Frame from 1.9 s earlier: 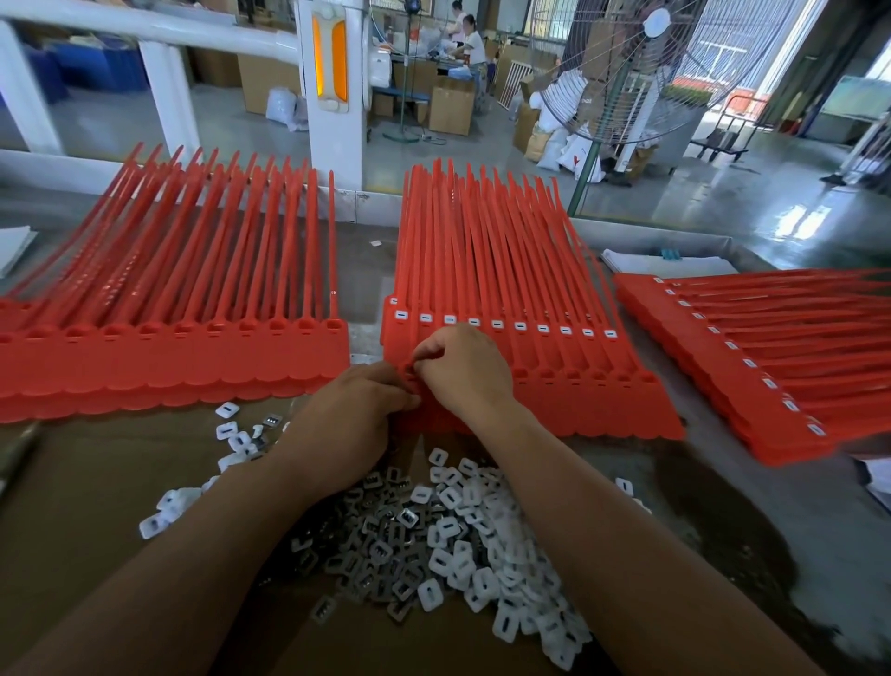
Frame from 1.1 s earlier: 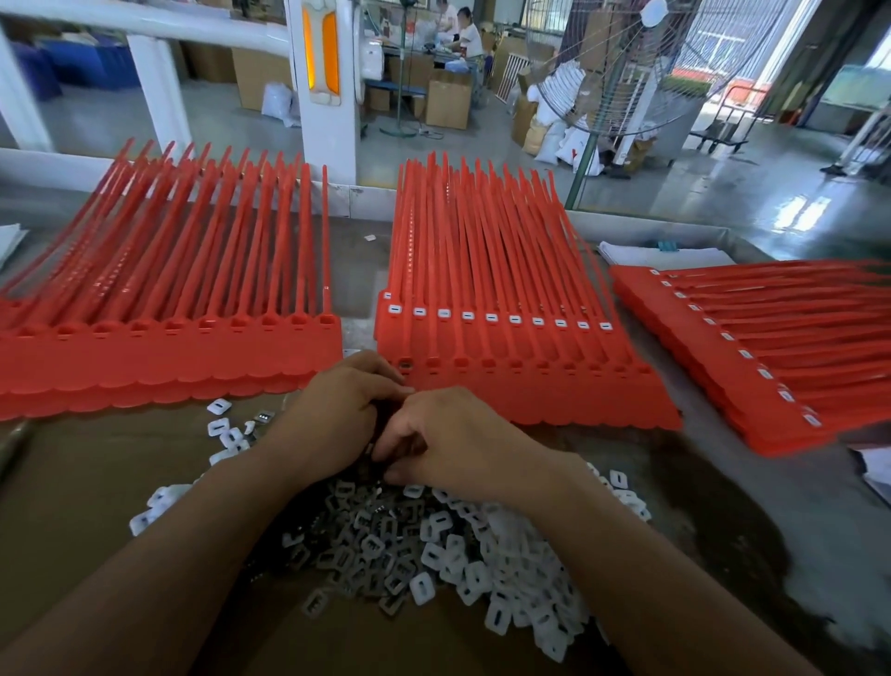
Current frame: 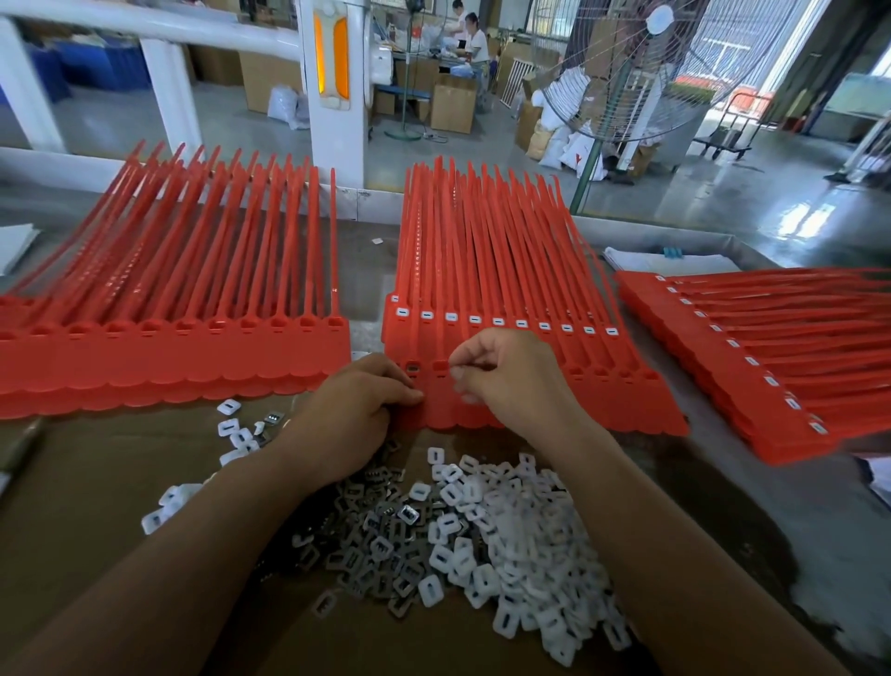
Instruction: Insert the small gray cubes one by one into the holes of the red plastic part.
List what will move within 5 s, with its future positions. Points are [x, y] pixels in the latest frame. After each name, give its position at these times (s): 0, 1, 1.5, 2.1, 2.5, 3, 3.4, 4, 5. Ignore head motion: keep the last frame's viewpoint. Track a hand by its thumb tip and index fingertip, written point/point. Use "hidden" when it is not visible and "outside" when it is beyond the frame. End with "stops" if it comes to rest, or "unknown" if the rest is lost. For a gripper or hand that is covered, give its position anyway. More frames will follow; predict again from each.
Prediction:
small gray metal insert: hidden hidden hidden hidden hidden [479, 336] [472, 360] [466, 370] [470, 368]
right hand: [449, 368]/[447, 366] [439, 358]/[428, 357] [431, 361]/[425, 366] [387, 440]/[378, 431] [393, 430]/[385, 428] [475, 339]/[474, 333] [476, 353]/[469, 356] [465, 366]/[467, 361] [448, 366]/[433, 360]

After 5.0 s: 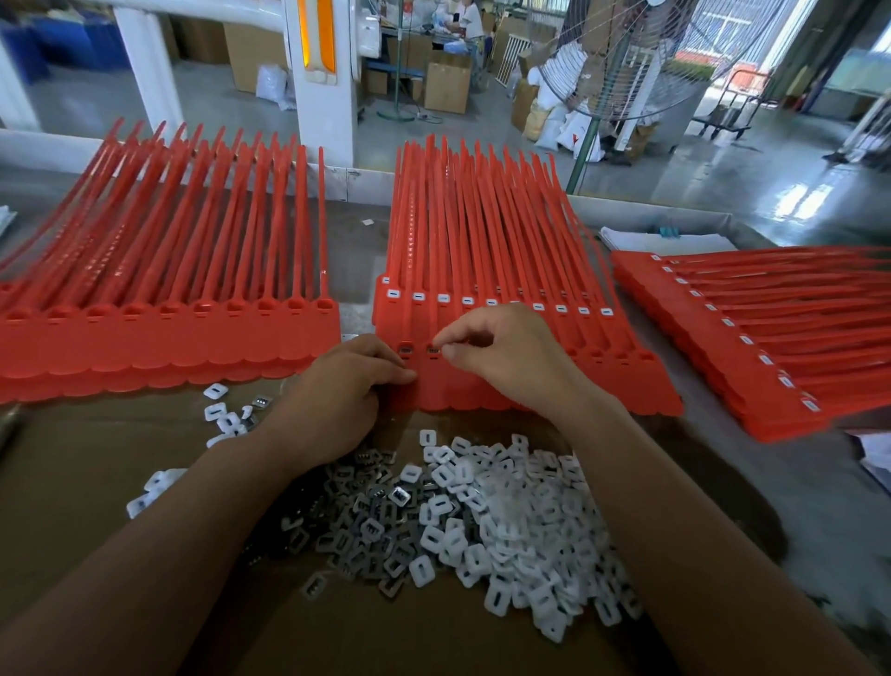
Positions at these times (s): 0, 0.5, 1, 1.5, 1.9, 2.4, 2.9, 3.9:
left hand: [358, 381]/[415, 364] [369, 379]/[416, 375] [391, 386]/[422, 374] [361, 379]/[419, 358] [362, 378]/[420, 357] [366, 376]/[421, 357] [366, 377]/[421, 358] [390, 381]/[423, 372]
right hand: [439, 345]/[424, 339] [364, 461]/[347, 438] [367, 468]/[368, 451] [476, 316]/[476, 321] [484, 339]/[479, 331] [490, 340]/[484, 331] [498, 340]/[485, 327] [382, 447]/[373, 441]

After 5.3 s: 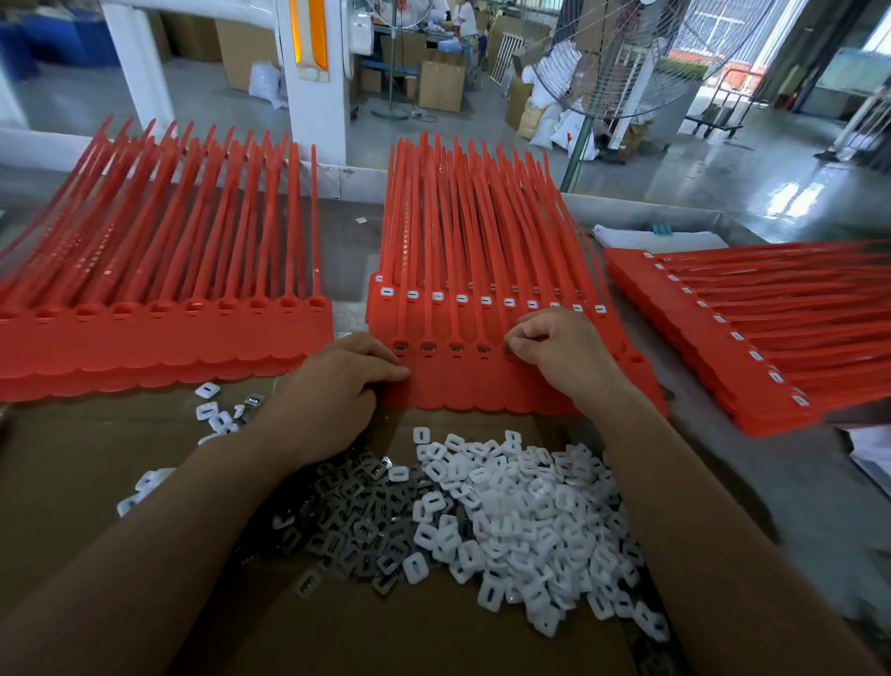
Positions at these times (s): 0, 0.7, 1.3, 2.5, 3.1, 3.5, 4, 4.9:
small gray metal insert: hidden hidden [383, 461] [512, 329] [535, 344] stops
right hand: [508, 337]/[496, 342] [510, 340]/[500, 330] [386, 458]/[363, 444] [503, 322]/[504, 326] [542, 332]/[537, 331] [537, 338]/[532, 331] [539, 338]/[526, 320] [530, 338]/[529, 338]

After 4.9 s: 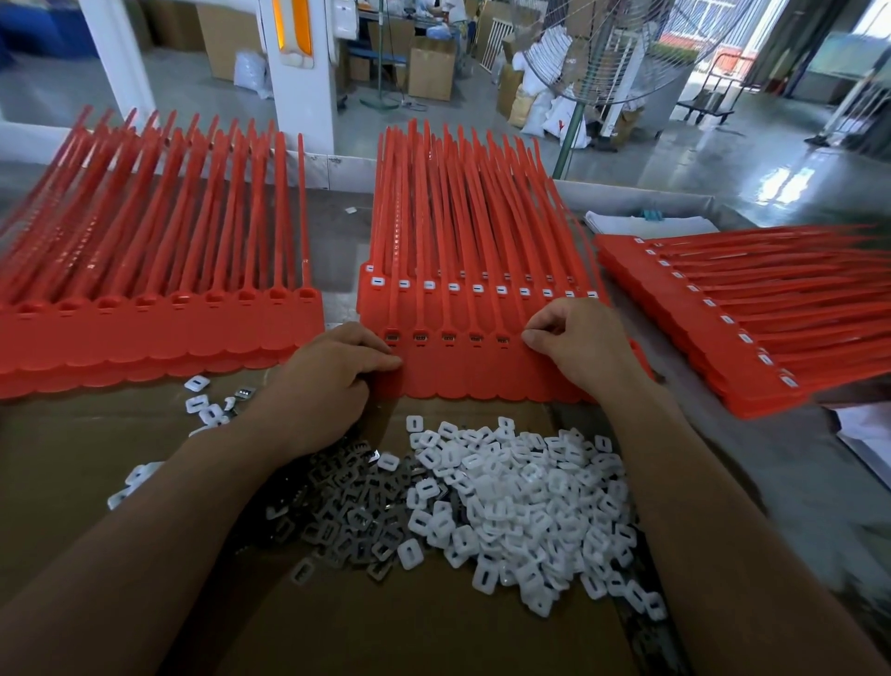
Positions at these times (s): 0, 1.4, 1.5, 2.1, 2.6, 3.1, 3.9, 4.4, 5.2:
right hand: [521, 328]/[519, 328] [546, 336]/[519, 333] [546, 337]/[520, 338] [548, 337]/[519, 330] [527, 340]/[522, 337] [527, 339]/[521, 339] [531, 336]/[525, 325] [533, 343]/[518, 323] [370, 468]/[360, 434]

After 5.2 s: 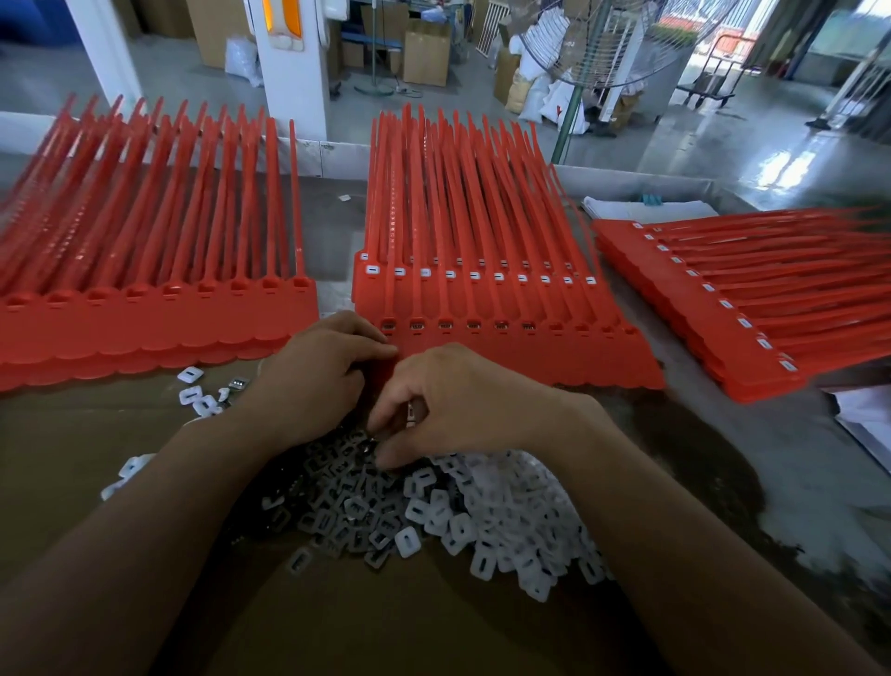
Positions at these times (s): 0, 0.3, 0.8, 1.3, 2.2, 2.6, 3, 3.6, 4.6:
small gray metal insert: hidden hidden [379, 425] [470, 306] [550, 323] stops
small gray metal insert: hidden hidden hidden hidden hidden hidden hidden [384, 447] [515, 289]
right hand: [365, 460]/[355, 427] [358, 466]/[353, 449] [376, 410]/[379, 416] [466, 295]/[467, 309] [549, 321]/[541, 315] [546, 326]/[540, 318] [546, 315]/[539, 305] [380, 450]/[363, 432] [507, 288]/[510, 297]

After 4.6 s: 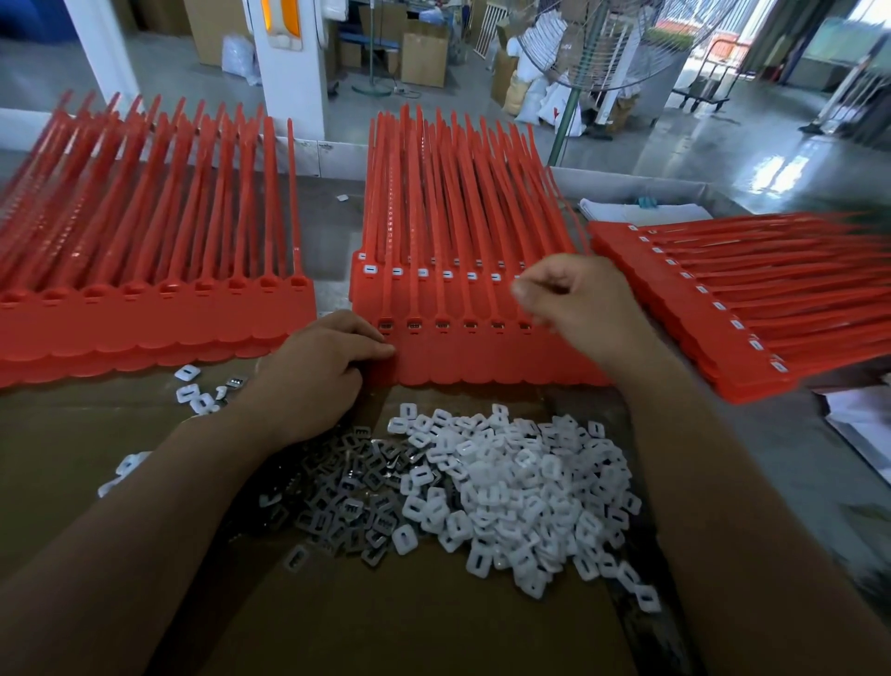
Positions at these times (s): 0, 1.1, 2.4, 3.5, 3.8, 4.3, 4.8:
small gray metal insert: [515, 289] [573, 329] stops
small gray metal insert: hidden hidden [384, 449] hidden hidden [561, 291] [601, 329]
right hand: [507, 287]/[510, 296] [569, 331]/[567, 320] [381, 451]/[372, 439] [385, 378]/[362, 354] [370, 368]/[357, 363] [564, 281]/[553, 284] [605, 324]/[593, 328]

